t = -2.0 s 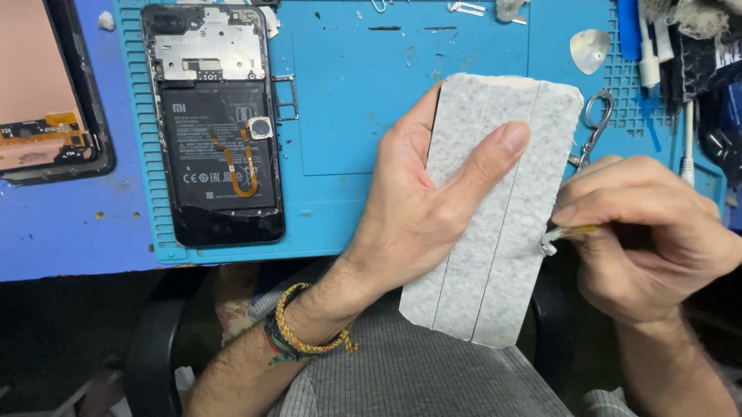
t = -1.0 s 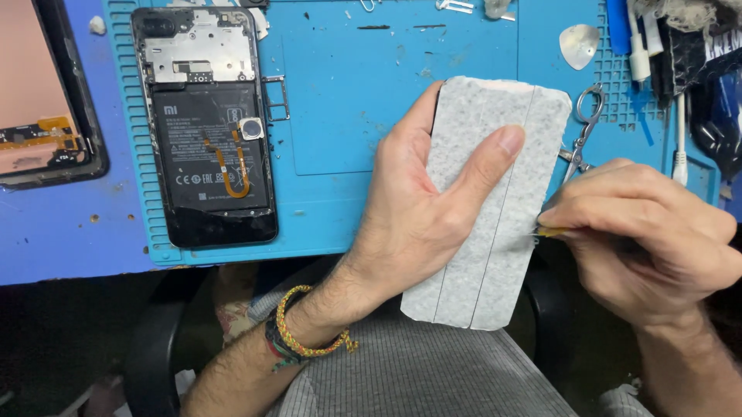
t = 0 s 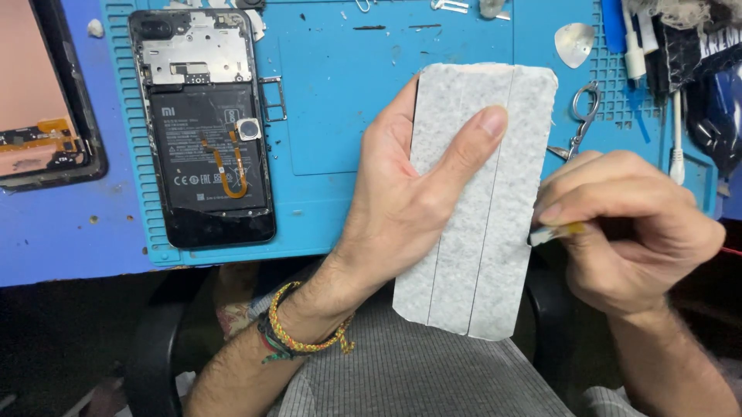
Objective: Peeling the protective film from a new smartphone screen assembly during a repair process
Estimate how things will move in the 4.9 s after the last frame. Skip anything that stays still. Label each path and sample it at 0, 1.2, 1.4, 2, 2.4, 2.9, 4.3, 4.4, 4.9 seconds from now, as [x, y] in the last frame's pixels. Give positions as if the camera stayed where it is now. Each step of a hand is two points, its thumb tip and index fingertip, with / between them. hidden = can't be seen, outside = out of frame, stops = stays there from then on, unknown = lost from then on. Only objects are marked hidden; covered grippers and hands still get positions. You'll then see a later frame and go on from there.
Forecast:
screen assembly covered in white film: [475, 199] [477, 200] [471, 192] [487, 159] [497, 110] [453, 112] [468, 117] [445, 94] [468, 112]
razor blade with yellow tape: [554, 233] [538, 244] [582, 203] [577, 107] [593, 92] [532, 145] [530, 173] [518, 197] [532, 181]
left hand: [498, 116]/[496, 100] [495, 117]/[495, 100] [492, 102]/[493, 91] [518, 100]/[503, 6] [499, 117]/[493, 63] [456, 106]/[446, 53] [461, 115]/[450, 56] [449, 104]/[439, 47] [469, 111]/[454, 51]
right hand: [562, 205]/[554, 212] [530, 226]/[534, 235] [583, 200]/[582, 199] [555, 123]/[580, 119] [589, 86]/[623, 83] [531, 135]/[548, 138] [524, 168]/[530, 171] [521, 172]/[526, 176] [538, 153]/[539, 161]

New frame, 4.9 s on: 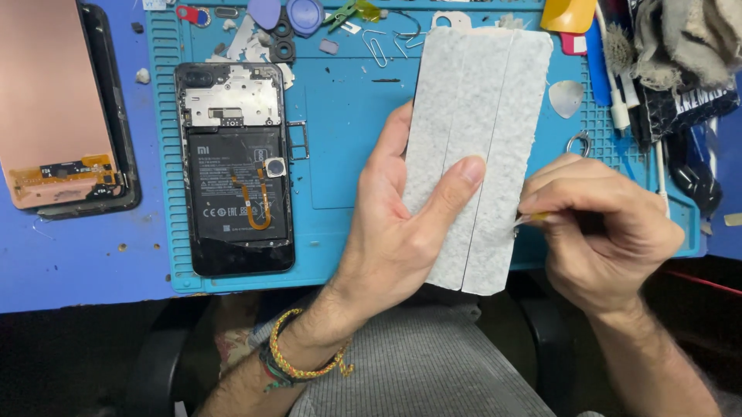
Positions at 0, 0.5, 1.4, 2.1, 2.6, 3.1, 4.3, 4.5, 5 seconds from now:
screen assembly covered in white film: [474, 160] [479, 159] [469, 156] [473, 154] [476, 145] [479, 154] [468, 148] [472, 150] [461, 148]
razor blade with yellow tape: [531, 219] [555, 206] [528, 220] [532, 202] [545, 214] [521, 225] [554, 220] [538, 211] [581, 195]
left hand: [476, 160]/[461, 107] [479, 160]/[466, 105] [476, 160]/[460, 106] [478, 160]/[458, 100] [483, 160]/[460, 106] [486, 161]/[466, 106] [471, 150]/[450, 101] [478, 153]/[458, 102] [464, 147]/[453, 100]
right hand: [536, 194]/[537, 201] [560, 196]/[562, 195] [536, 207]/[538, 210] [546, 190]/[553, 194] [549, 202]/[556, 212] [537, 211]/[537, 219] [551, 209]/[554, 219] [544, 211]/[548, 207] [566, 192]/[573, 197]

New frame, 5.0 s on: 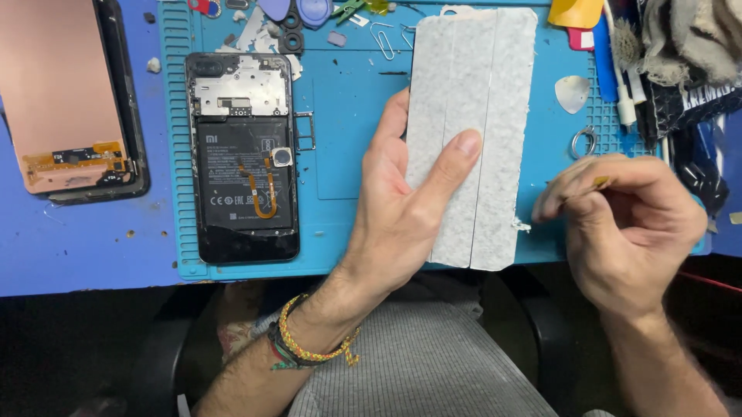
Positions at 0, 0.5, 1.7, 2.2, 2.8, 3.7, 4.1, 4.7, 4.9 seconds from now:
razor blade with yellow tape: [587, 189] [527, 222] [517, 212] [510, 211] [524, 226] [533, 225] [546, 214] [556, 200] [527, 228]
left hand: [471, 137]/[460, 91] [479, 143]/[461, 96] [487, 145]/[466, 93] [487, 146]/[463, 94] [477, 138]/[451, 95] [465, 131]/[442, 90] [469, 132]/[447, 89] [471, 134]/[449, 87] [477, 135]/[456, 90]
right hand: [571, 185]/[579, 190] [529, 216]/[530, 220] [532, 197]/[534, 203] [532, 192]/[531, 205] [534, 210]/[536, 216] [530, 228]/[532, 231] [544, 209]/[553, 215] [550, 207]/[555, 208] [531, 225]/[534, 222]

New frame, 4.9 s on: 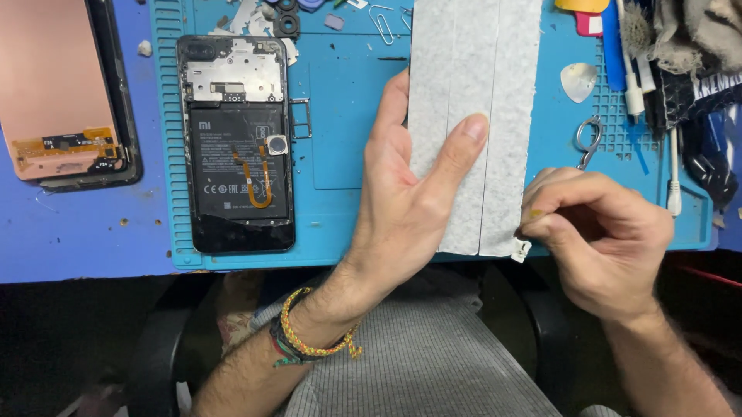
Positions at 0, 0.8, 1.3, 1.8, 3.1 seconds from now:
screen assembly covered in white film: [470, 118] [453, 113] [483, 124] [471, 118] [467, 116]
razor blade with yellow tape: [527, 221] [517, 255] [525, 237] [519, 257] [536, 232]
left hand: [478, 123]/[456, 76] [461, 113]/[443, 70] [493, 126]/[472, 64] [487, 124]/[463, 69] [473, 117]/[450, 72]
right hand: [532, 218]/[535, 215] [537, 221]/[537, 232] [532, 215]/[532, 221] [541, 228]/[540, 237] [541, 198]/[541, 216]

